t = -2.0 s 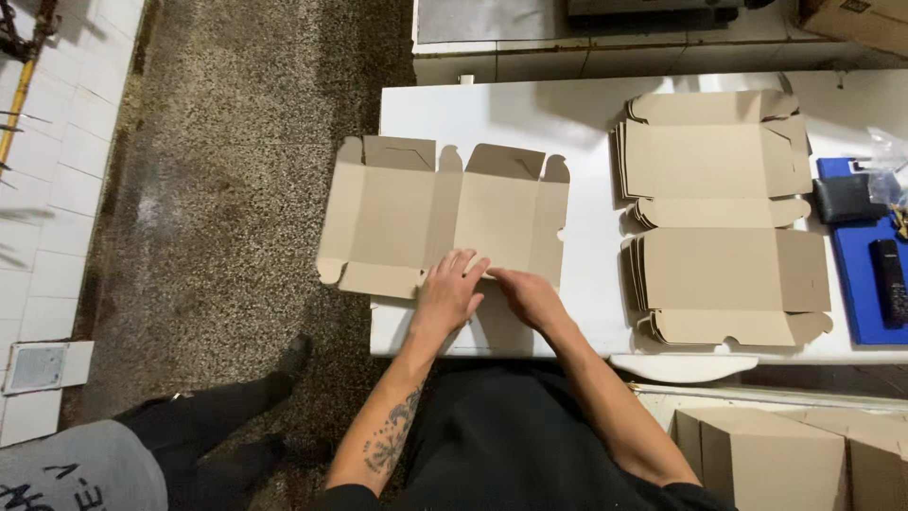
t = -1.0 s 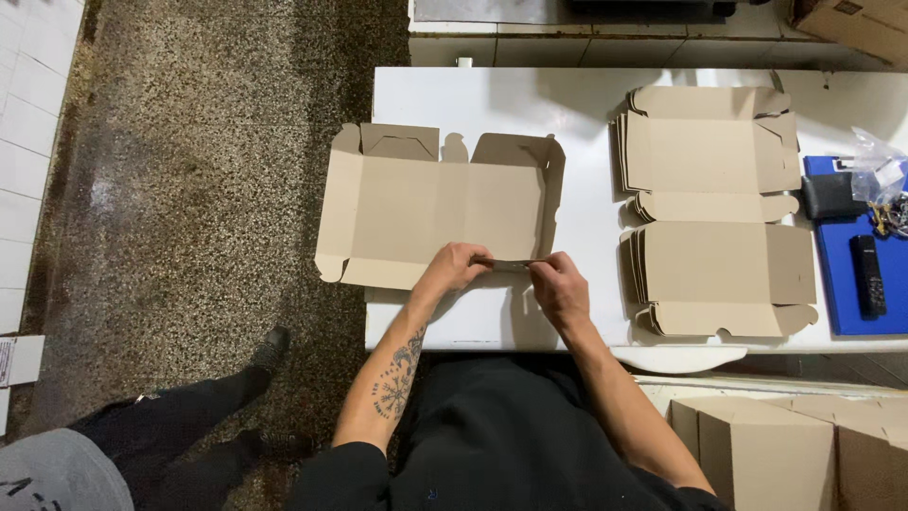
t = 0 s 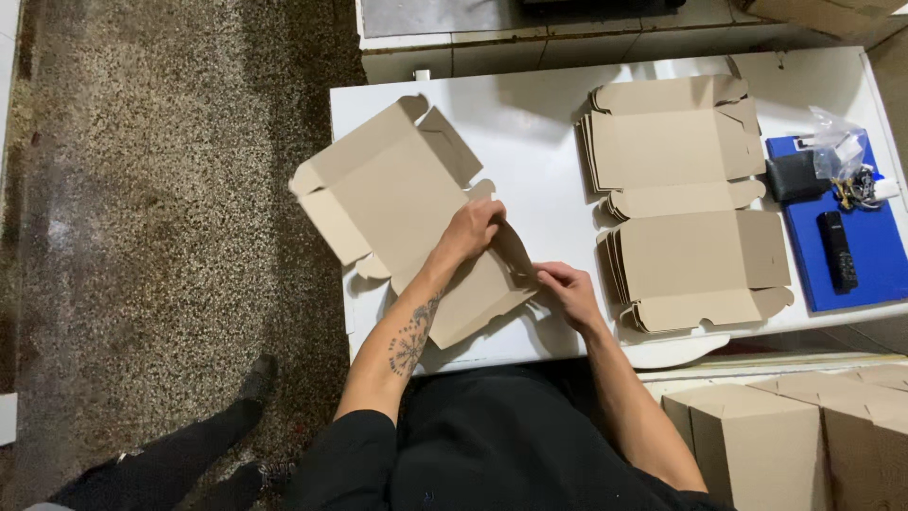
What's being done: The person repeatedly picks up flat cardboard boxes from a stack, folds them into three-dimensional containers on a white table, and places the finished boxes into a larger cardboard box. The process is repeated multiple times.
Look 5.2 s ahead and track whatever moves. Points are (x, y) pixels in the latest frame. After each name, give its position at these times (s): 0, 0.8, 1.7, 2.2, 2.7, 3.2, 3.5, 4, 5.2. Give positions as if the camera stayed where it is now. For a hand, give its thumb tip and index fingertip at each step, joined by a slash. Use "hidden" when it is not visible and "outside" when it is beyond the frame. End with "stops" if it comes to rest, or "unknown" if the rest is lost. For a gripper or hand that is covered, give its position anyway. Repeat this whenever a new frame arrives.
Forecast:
brown cardboard clamshell box: (423, 224) (428, 216) (407, 226) (421, 240) (440, 218) (470, 202) (479, 196) (481, 201) (495, 204)
left hand: (495, 228)/(503, 215) (525, 259)/(516, 237) (445, 311)/(459, 295) (425, 312)/(426, 294) (435, 282)/(431, 287) (469, 265)/(474, 268) (468, 253)/(466, 253) (472, 258)/(472, 264) (493, 267)/(504, 264)
right hand: (537, 272)/(534, 264) (526, 290)/(523, 286) (524, 277)/(503, 248) (482, 271)/(492, 274) (493, 277)/(492, 275) (502, 275)/(497, 272) (511, 272)/(498, 267) (514, 277)/(504, 268) (574, 286)/(572, 280)

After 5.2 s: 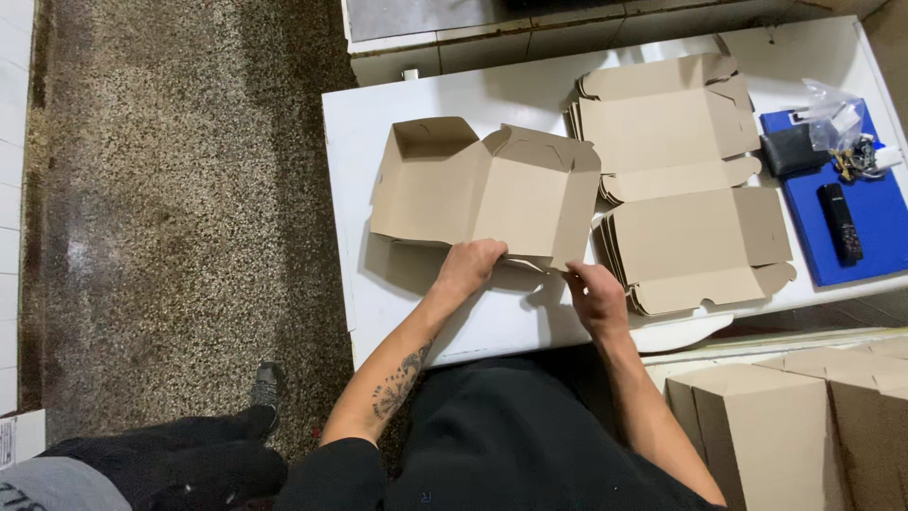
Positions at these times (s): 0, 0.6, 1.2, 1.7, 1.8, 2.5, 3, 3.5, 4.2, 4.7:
brown cardboard clamshell box: (485, 196) (483, 192) (458, 192) (461, 195) (471, 201) (489, 214) (496, 221) (502, 218) (504, 218) (512, 214)
left hand: (487, 259)/(498, 256) (498, 262)/(506, 264) (405, 235)/(413, 230) (469, 325)/(455, 303) (462, 323)/(442, 308) (416, 297)/(411, 299) (417, 298)/(414, 301) (421, 290)/(414, 294) (422, 287)/(419, 289) (434, 279)/(429, 282)
right hand: (567, 273)/(565, 267) (544, 272)/(545, 268) (559, 268)/(532, 237) (474, 292)/(481, 287) (459, 291)/(464, 286) (465, 259)/(472, 257) (467, 260)/(464, 253) (474, 282)/(484, 268) (484, 281)/(476, 279) (485, 279)/(481, 278)

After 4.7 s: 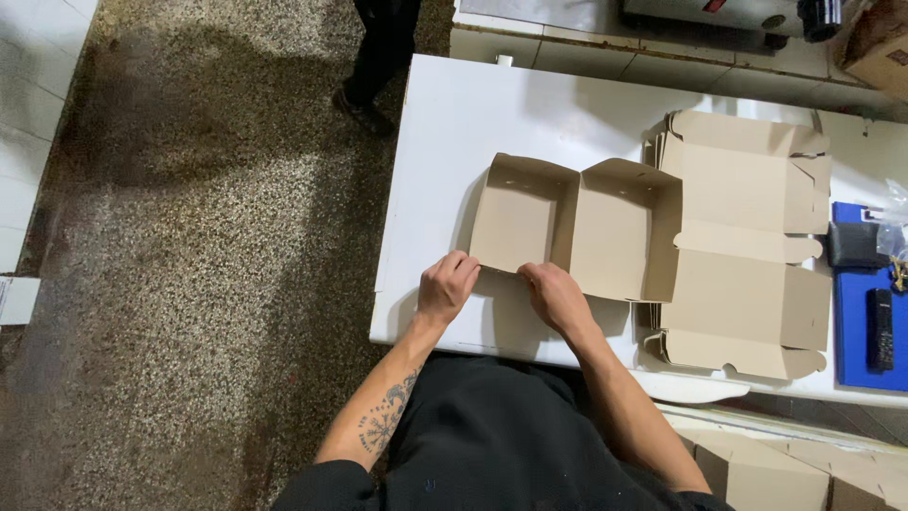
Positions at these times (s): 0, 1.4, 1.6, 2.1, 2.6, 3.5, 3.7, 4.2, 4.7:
brown cardboard clamshell box: (576, 227) (575, 226) (574, 222) (576, 218) (575, 215) (581, 216) (564, 226) (534, 263) (537, 258)
left hand: (479, 267)/(474, 268) (486, 269)/(485, 267) (485, 271)/(483, 271) (487, 268)/(486, 268) (495, 274)/(494, 272) (514, 259)/(513, 258) (506, 210)/(474, 127) (465, 249)/(494, 238) (478, 275)/(472, 261)
right hand: (529, 282)/(524, 279) (555, 294)/(550, 288) (560, 285)/(558, 282) (563, 277)/(563, 276) (550, 277)/(549, 276) (629, 246)/(652, 224) (615, 258)/(633, 226) (595, 303)/(582, 275) (561, 324)/(565, 298)

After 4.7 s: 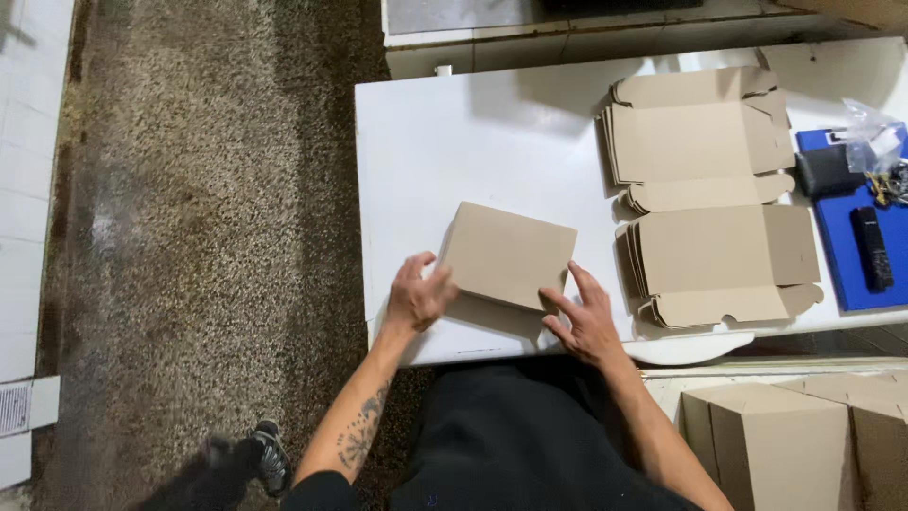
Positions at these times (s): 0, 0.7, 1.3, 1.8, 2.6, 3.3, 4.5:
brown cardboard clamshell box: (511, 257) (649, 286) outside outside (820, 475) stops
brown cardboard clamshell box: (709, 194) (709, 194) (709, 194) (709, 194) (709, 194) (718, 191) (455, 208)
left hand: (455, 286)/(448, 273) (558, 285)/(553, 255) (776, 445)/(785, 426) (743, 434)/(758, 436) (551, 327)/(557, 309) (501, 301)/(504, 277) (482, 272)/(487, 262)
right hand: (544, 316)/(543, 291) (695, 380)/(721, 354) outside outside (638, 423)/(641, 419) (653, 248)/(666, 244) (552, 312)/(556, 276)

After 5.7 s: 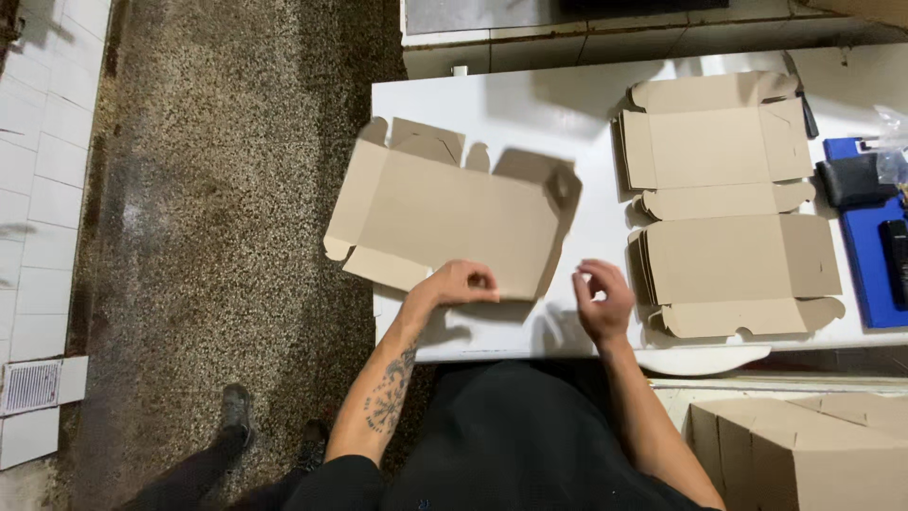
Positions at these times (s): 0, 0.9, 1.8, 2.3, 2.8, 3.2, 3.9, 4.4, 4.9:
brown cardboard clamshell box: (451, 213) (458, 232) (465, 206) (467, 207) (486, 187) (499, 199) (497, 190) (488, 189) (489, 192)
left hand: (495, 299)/(494, 290) (528, 231)/(547, 227) (547, 240)/(560, 228) (391, 254)/(401, 236) (407, 245)/(418, 233) (446, 261)/(451, 253) (459, 266)/(461, 261) (459, 264)/(463, 258) (406, 292)/(411, 280)
right hand: (576, 273)/(578, 271) (586, 258)/(588, 252) (562, 271)/(562, 263) (557, 273)/(565, 246) (556, 234)/(546, 228) (511, 273)/(498, 257) (518, 245)/(514, 237) (502, 248)/(493, 239) (471, 267)/(466, 263)

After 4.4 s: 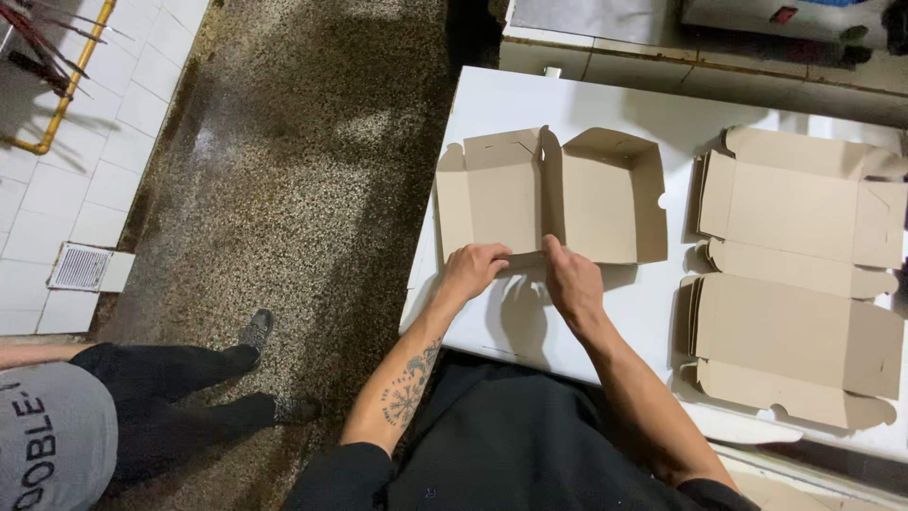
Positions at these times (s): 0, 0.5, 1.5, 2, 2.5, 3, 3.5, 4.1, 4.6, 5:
brown cardboard clamshell box: (553, 196) (552, 199) (550, 186) (555, 173) (561, 179) (558, 194) (557, 196) (558, 199) (558, 192) (559, 190)
left hand: (506, 262)/(511, 257) (447, 275)/(454, 265) (450, 255)/(464, 250) (478, 239)/(489, 238) (517, 252)/(521, 249) (569, 266)/(571, 262) (576, 270)/(578, 266) (529, 259)/(534, 260) (543, 251)/(534, 250) (541, 249)/(532, 246)
right hand: (554, 257)/(547, 246) (517, 267)/(512, 263) (567, 262)/(568, 258) (503, 293)/(504, 250) (587, 292)/(583, 287) (604, 289)/(608, 290) (611, 289)/(616, 292) (606, 286)/(609, 275) (585, 267)/(580, 265) (583, 265)/(579, 266)

